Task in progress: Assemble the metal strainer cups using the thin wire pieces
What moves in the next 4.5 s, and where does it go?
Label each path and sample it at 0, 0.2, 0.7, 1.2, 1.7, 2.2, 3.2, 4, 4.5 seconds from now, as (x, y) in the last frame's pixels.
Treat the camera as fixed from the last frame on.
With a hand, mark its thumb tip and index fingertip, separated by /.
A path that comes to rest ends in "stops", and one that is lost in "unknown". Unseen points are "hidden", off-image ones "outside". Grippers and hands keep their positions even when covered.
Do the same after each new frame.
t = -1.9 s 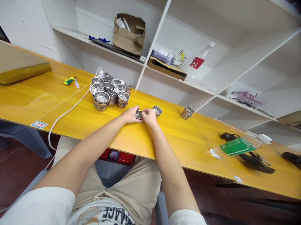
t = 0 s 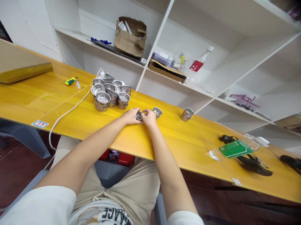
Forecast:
perforated metal strainer cup: (140, 116) (140, 114) (162, 106) (158, 108) (158, 108) (159, 108) (153, 107) (142, 109) (142, 108)
short stack of metal strainer cups: (157, 112) (157, 112) (157, 112) (157, 112) (157, 112) (157, 112) (157, 112) (154, 113) (149, 113)
left hand: (142, 123)/(141, 113) (142, 122)/(142, 111) (143, 117)/(141, 107) (142, 117)/(141, 109) (142, 118)/(142, 110) (142, 118)/(141, 110) (144, 118)/(144, 104) (142, 115)/(142, 102) (143, 114)/(142, 101)
right hand: (143, 113)/(142, 113) (142, 114)/(143, 115) (164, 106)/(161, 110) (163, 107)/(168, 107) (153, 110)/(161, 105) (161, 110)/(160, 109) (156, 109)/(155, 106) (157, 111)/(157, 108) (151, 111)/(149, 107)

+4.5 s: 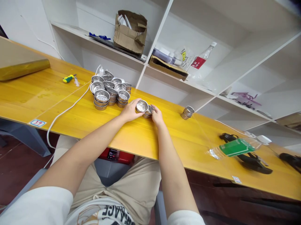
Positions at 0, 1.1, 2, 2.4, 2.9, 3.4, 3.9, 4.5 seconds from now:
perforated metal strainer cup: (142, 106) (150, 107) (148, 106) (146, 103) (142, 99) (140, 98) (137, 97) (131, 93)
short stack of metal strainer cups: (149, 111) (146, 111) (144, 110) (142, 107) (137, 103) (136, 101) (134, 100) (130, 98)
left hand: (143, 113)/(142, 99) (141, 110)/(141, 104) (139, 118)/(139, 119) stops
right hand: (151, 109)/(149, 105) (154, 104)/(154, 106) (143, 113)/(154, 98) (142, 113)/(152, 101) (135, 108)/(148, 97) (135, 105)/(147, 97) (133, 103)/(144, 95) (131, 102)/(133, 97)

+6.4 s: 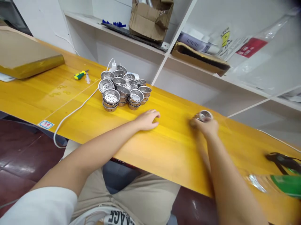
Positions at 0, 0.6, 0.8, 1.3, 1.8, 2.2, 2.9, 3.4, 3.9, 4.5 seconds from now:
perforated metal strainer cup: hidden (155, 109) (156, 112) (170, 107) (174, 114) (175, 114) (166, 109) (160, 114) (157, 118) (158, 121)
perforated metal strainer cup: hidden (153, 112) (154, 113) (161, 111) (163, 118) stops
perforated metal strainer cup: hidden (149, 115) (151, 117) (152, 117) (154, 119) hidden hidden (149, 111) stops
left hand: (158, 124)/(159, 118) (153, 118)/(154, 103) (154, 120)/(156, 105) (156, 120)/(154, 103) (154, 119)/(158, 112) (154, 122)/(160, 120) (155, 119)/(161, 101) (156, 122)/(162, 107) (157, 127)/(164, 110) (162, 128)/(163, 115)

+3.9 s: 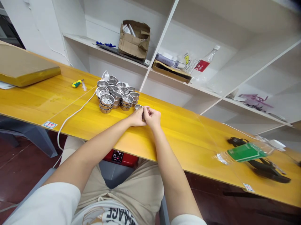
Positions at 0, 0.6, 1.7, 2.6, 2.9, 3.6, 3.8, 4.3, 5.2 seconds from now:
perforated metal strainer cup: (145, 113) (146, 116) (143, 118) (142, 117) (140, 120) stops
perforated metal strainer cup: (138, 108) (138, 108) (138, 108) (138, 108) (141, 109) (140, 110) (141, 109) (146, 103) (149, 104)
left hand: (147, 123)/(150, 108) (150, 123)/(150, 113) (142, 123)/(146, 115) (143, 120)/(146, 116) (137, 110)/(141, 107) (140, 111)/(139, 113) (140, 111)/(139, 113) (142, 111)/(145, 110) (144, 111)/(147, 112)
right hand: (145, 108)/(150, 117) (146, 107)/(152, 114) (153, 107)/(150, 112) (148, 112)/(148, 115) (145, 118)/(145, 121) (146, 113)/(145, 114) (145, 113)/(144, 114) (146, 107)/(150, 105) (150, 108)/(152, 102)

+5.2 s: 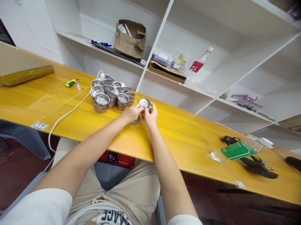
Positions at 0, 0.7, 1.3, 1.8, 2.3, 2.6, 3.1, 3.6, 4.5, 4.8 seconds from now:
perforated metal strainer cup: (144, 104) (142, 110) (140, 109) (140, 112) (142, 112) (142, 115) (138, 108) (140, 111) (138, 111) (136, 106)
left hand: (140, 111)/(143, 112) (141, 113)/(146, 105) (140, 111)/(144, 104) (141, 114)/(146, 104) (141, 116)/(148, 106) (142, 117)/(149, 108) (138, 112)/(141, 101) (138, 114)/(146, 103) (138, 114)/(145, 103) (140, 112)/(141, 100)
right hand: (145, 108)/(147, 103) (143, 112)/(144, 105) (141, 112)/(145, 108) (142, 106)/(146, 106) (144, 109)/(145, 107) (144, 109)/(143, 110) (140, 110)/(139, 111) (143, 105)/(147, 108) (143, 103)/(146, 111) (158, 101)/(156, 106)

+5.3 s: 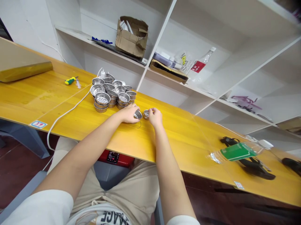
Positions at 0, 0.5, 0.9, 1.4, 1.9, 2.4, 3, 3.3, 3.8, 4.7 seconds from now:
perforated metal strainer cup: (147, 114) (147, 114) (147, 114) (147, 114) (153, 113) (145, 113) (146, 117) (146, 118) (141, 107) (138, 109)
left hand: (139, 121)/(140, 111) (139, 120)/(139, 111) (141, 118)/(140, 111) (141, 115)/(140, 107) (141, 115)/(145, 105) (142, 118)/(151, 107) (146, 121)/(153, 108) (146, 121)/(155, 109) (145, 113)/(141, 103) (142, 112)/(141, 105)
right hand: (150, 109)/(148, 112) (146, 113)/(144, 116) (141, 119)/(141, 122) (143, 115)/(147, 115) (152, 110)/(155, 117) (147, 111)/(150, 119) (149, 111)/(152, 120) (151, 110)/(155, 119) (166, 109)/(163, 117) (147, 115)/(145, 119)

